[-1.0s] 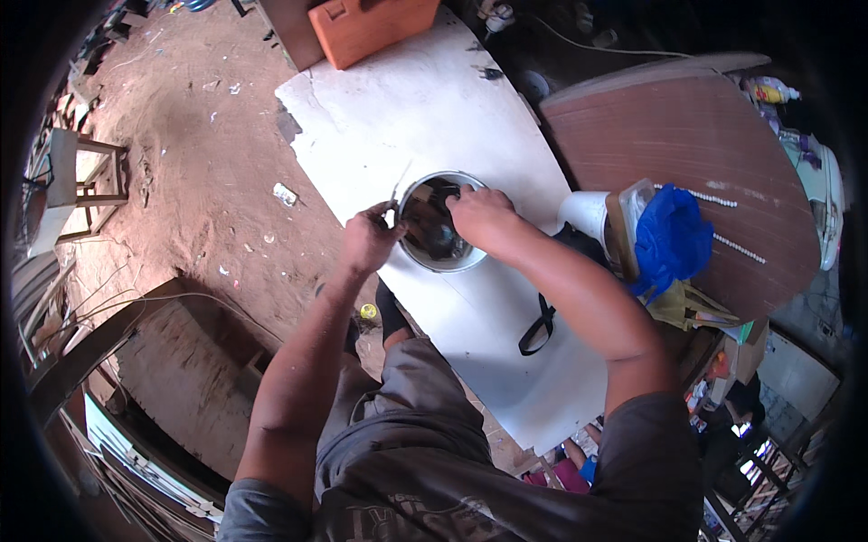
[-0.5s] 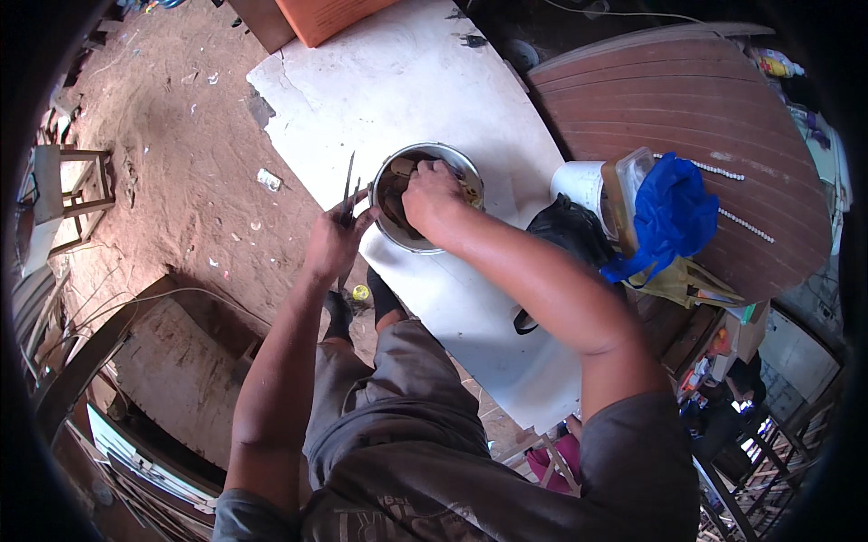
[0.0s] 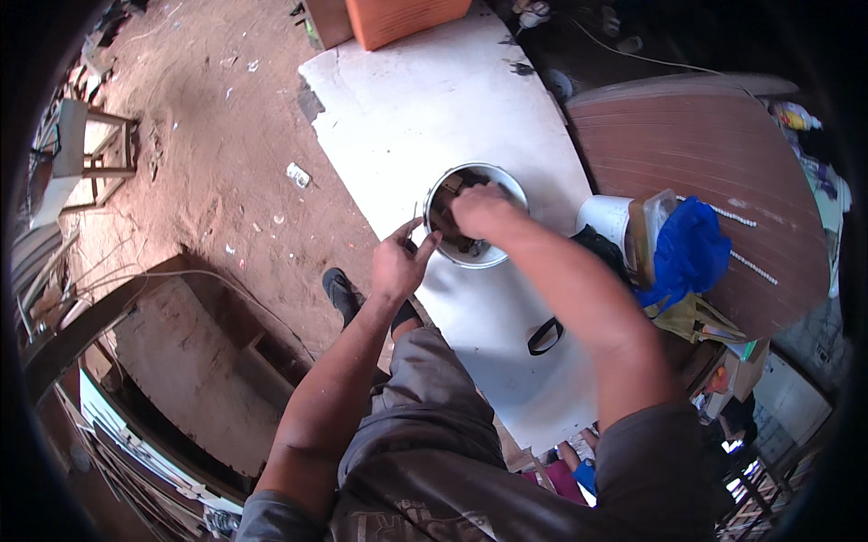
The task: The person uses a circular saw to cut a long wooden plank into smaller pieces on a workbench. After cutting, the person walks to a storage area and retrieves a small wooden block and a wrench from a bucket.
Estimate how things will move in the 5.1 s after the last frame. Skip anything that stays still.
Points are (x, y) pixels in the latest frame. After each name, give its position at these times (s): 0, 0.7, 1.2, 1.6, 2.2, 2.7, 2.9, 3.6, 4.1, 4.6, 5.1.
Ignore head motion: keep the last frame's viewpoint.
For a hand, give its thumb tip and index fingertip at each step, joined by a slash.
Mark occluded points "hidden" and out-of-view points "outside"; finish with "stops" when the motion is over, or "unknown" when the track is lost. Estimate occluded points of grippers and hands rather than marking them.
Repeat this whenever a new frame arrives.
small hand saw with wooden handle: (411, 233) (415, 185) (382, 270) (397, 268) (394, 267) (383, 270) (384, 265) (409, 286) (401, 277) (430, 303) (393, 295)
silver open-end wrench: hidden hidden hidden hidden hidden (430, 226) (445, 225) (501, 222) (489, 219) (448, 286) (398, 271)
long flat metal tool: hidden (442, 274) (426, 283) stops
white bucket of tools: (476, 215) (455, 225) stops
left hand: (438, 237)/(417, 224) (422, 200)/(415, 188) (416, 266)/(406, 281) (446, 266)/(406, 259) (430, 257)/(408, 262) (428, 264)/(400, 266) (428, 266)/(402, 269) (448, 282)/(425, 291) (436, 273)/(428, 289) (459, 310)/(460, 300) (407, 277)/(422, 275)
right hand: (465, 226)/(461, 216) (460, 256)/(470, 236) (445, 228)/(458, 210) (428, 242)/(427, 228) (471, 222)/(471, 218) (442, 224)/(448, 209) (431, 227)/(433, 216) (555, 218)/(551, 207) (502, 224)/(498, 217) (456, 280)/(465, 260) (454, 287)/(450, 264)

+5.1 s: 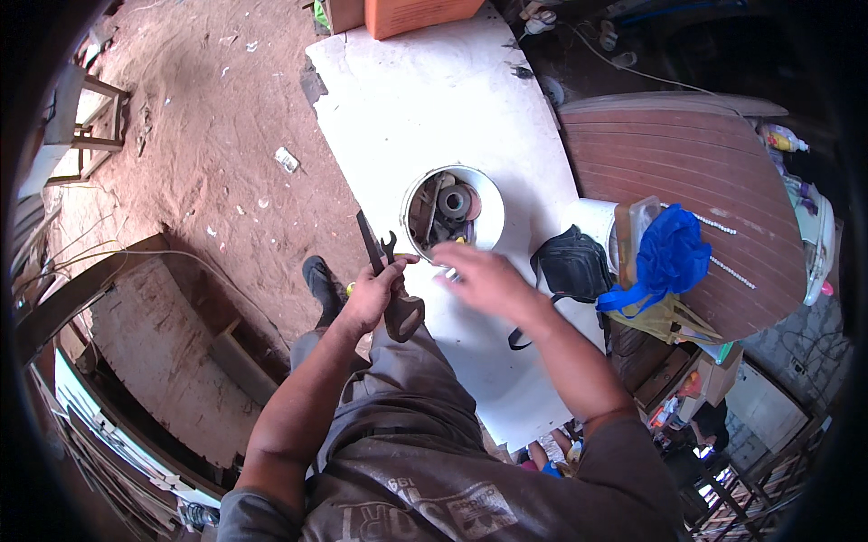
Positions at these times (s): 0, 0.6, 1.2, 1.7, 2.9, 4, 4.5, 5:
small hand saw with wooden handle: (385, 279) (414, 302) (492, 270) (486, 290) stops
silver open-end wrench: (391, 256) (400, 268) (394, 227) (402, 217) hidden hidden hidden hidden
left hand: (400, 263)/(414, 262) (423, 280)/(427, 287) (420, 240)/(399, 229) (411, 232)/(398, 204) (409, 230)/(405, 202) (415, 222)/(410, 194) (419, 221)/(416, 192) (416, 248)/(415, 238)
right hand: (448, 273)/(445, 251) (419, 362)/(437, 309) (470, 286)/(503, 287) (428, 223)/(426, 216) (460, 237)/(448, 238) (465, 247)/(451, 231) (485, 232)/(478, 221) (462, 252)/(456, 225)

